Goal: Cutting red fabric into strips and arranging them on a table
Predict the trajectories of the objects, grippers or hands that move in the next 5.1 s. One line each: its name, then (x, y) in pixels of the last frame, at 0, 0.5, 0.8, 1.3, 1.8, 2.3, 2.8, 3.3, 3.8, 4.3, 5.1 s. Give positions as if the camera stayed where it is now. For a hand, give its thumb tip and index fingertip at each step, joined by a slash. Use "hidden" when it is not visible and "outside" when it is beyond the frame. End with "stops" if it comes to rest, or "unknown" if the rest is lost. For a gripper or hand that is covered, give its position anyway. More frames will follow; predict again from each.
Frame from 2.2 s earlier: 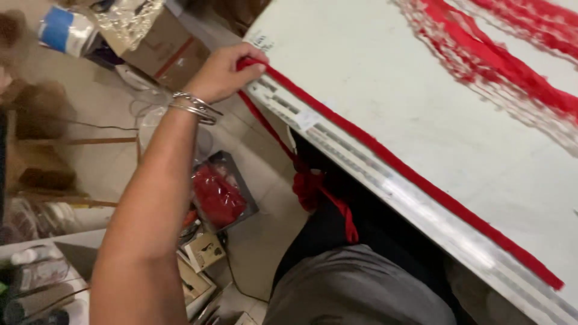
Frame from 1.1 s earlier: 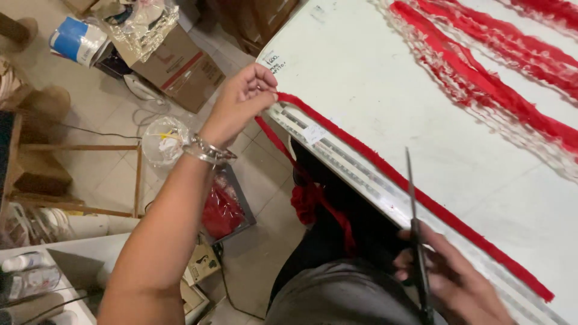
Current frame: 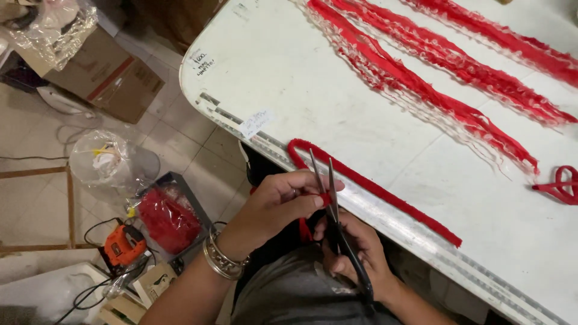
black-handled scissors: (337, 226) (335, 227) (334, 226) (382, 218) (391, 204) (440, 207) (474, 205) (455, 207) (528, 188) (543, 177) (420, 163)
fuzzy red fabric strip: (361, 181) (361, 182) (361, 181) (361, 181) (352, 175) (315, 151) (363, 122) (356, 118) (363, 112) (391, 103) (394, 104)
left hand: (323, 198)/(345, 191) (324, 202)/(343, 202) (322, 202)/(340, 200) (322, 197)/(334, 196) (335, 202)/(344, 198) (213, 64)/(215, 56) (264, 35)/(266, 30) (283, 33)/(285, 30) (270, 5)/(271, 3) (288, 17)/(289, 16) (353, 161)/(352, 145)
right hand: (338, 262)/(319, 235) (330, 259)/(320, 241) (327, 257)/(320, 240) (347, 245)/(367, 222) (343, 213)/(379, 211) (435, 227)/(450, 210) (481, 228)/(488, 206) (458, 233)/(462, 207) (502, 203)/(527, 192) (526, 191)/(550, 179) (381, 179)/(410, 173)

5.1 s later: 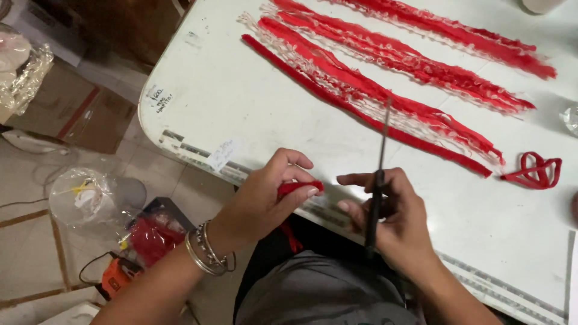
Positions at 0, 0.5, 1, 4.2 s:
black-handled scissors: (377, 182) (439, 204) (490, 256) (461, 194)
fuzzy red fabric strip: (294, 190) (310, 211) (173, 182) hidden
left hand: (312, 191)/(310, 172) (240, 219)/(256, 224) (148, 154)/(155, 152) unknown
right hand: (343, 204)/(369, 194) (392, 205)/(424, 202) (480, 200)/(474, 204) (497, 230)/(475, 207)

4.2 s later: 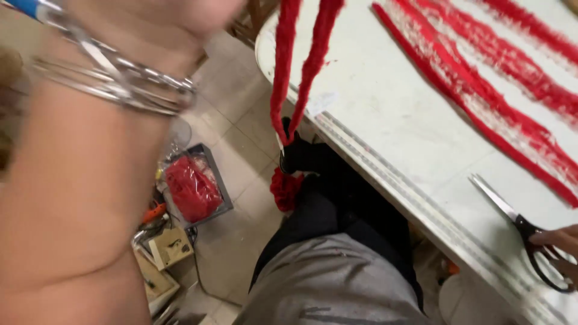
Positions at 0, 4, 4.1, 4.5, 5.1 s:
fuzzy red fabric strip: hidden (415, 146) (416, 144) (419, 146) (427, 161)

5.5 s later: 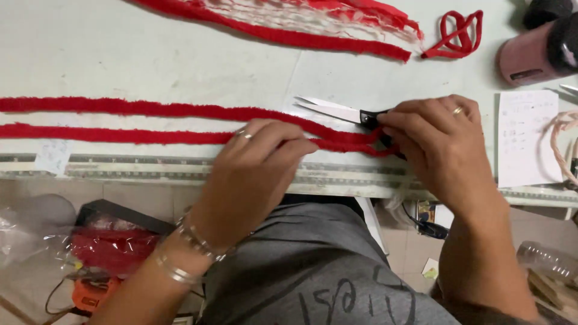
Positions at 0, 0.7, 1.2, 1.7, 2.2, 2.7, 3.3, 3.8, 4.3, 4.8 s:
black-handled scissors: (366, 118) (366, 118) (529, 167) (393, 229) (385, 238) (384, 235) (366, 211) stops
left hand: (296, 158)/(306, 144) (323, 145)/(332, 144) (312, 139)/(331, 138) (315, 130)/(324, 128) (346, 140)/(345, 140) (357, 160)/(358, 147) (365, 171)/(365, 162) (372, 170)/(366, 165) (367, 169)/(363, 167) (365, 171)/(361, 169)
right hand: (387, 130)/(380, 117) (445, 166)/(460, 114) (514, 184)/(522, 169) (387, 254)/(386, 228) (379, 258)/(379, 246) (381, 256)/(378, 244) (360, 228)/(357, 220) (358, 226)/(358, 222) stops

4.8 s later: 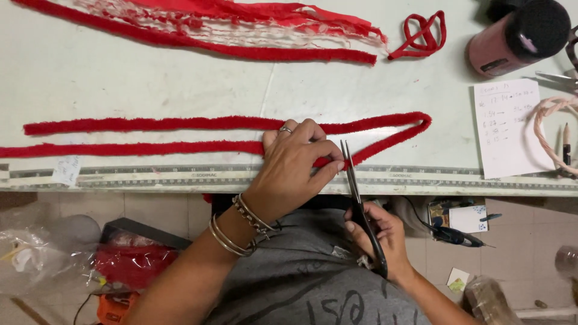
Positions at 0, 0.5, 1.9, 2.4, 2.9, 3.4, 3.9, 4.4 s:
black-handled scissors: (358, 209) (422, 180) (436, 114) (460, 130) (423, 191) (383, 217) (365, 196) (360, 194)
fuzzy red fabric strip: (239, 122) (225, 124) (219, 118) (223, 134) (248, 131) (241, 133) (242, 131) (233, 131)
left hand: (341, 165)/(340, 164) (303, 149)/(310, 143) outside unknown
right hand: (347, 222)/(348, 221) (383, 191)/(406, 179) (428, 131)/(442, 114) (452, 148)/(465, 127) (404, 207)/(412, 197) (378, 236)/(375, 234) (362, 213)/(345, 211) (353, 210)/(342, 210)

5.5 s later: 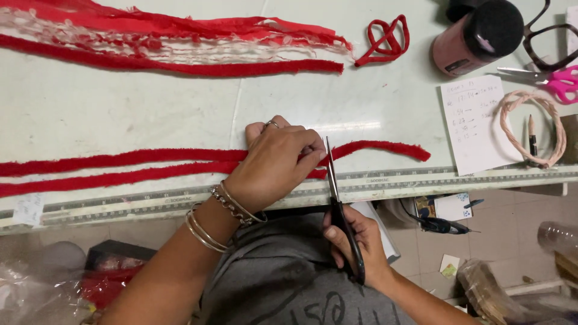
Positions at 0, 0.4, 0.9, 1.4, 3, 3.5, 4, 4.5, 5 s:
black-handled scissors: (337, 208) (332, 208) (333, 215) (379, 131) outside stops
fuzzy red fabric strip: (194, 155) (150, 157) (153, 151) (117, 158) outside outside outside outside outside
left hand: (323, 152)/(321, 159) (322, 151)/(323, 161) (316, 148)/(322, 164) (209, 161)/(220, 153) outside outside outside outside outside
right hand: (325, 226)/(326, 229) (330, 225)/(327, 222) (355, 218)/(347, 208) (428, 156)/(413, 130) outside unknown

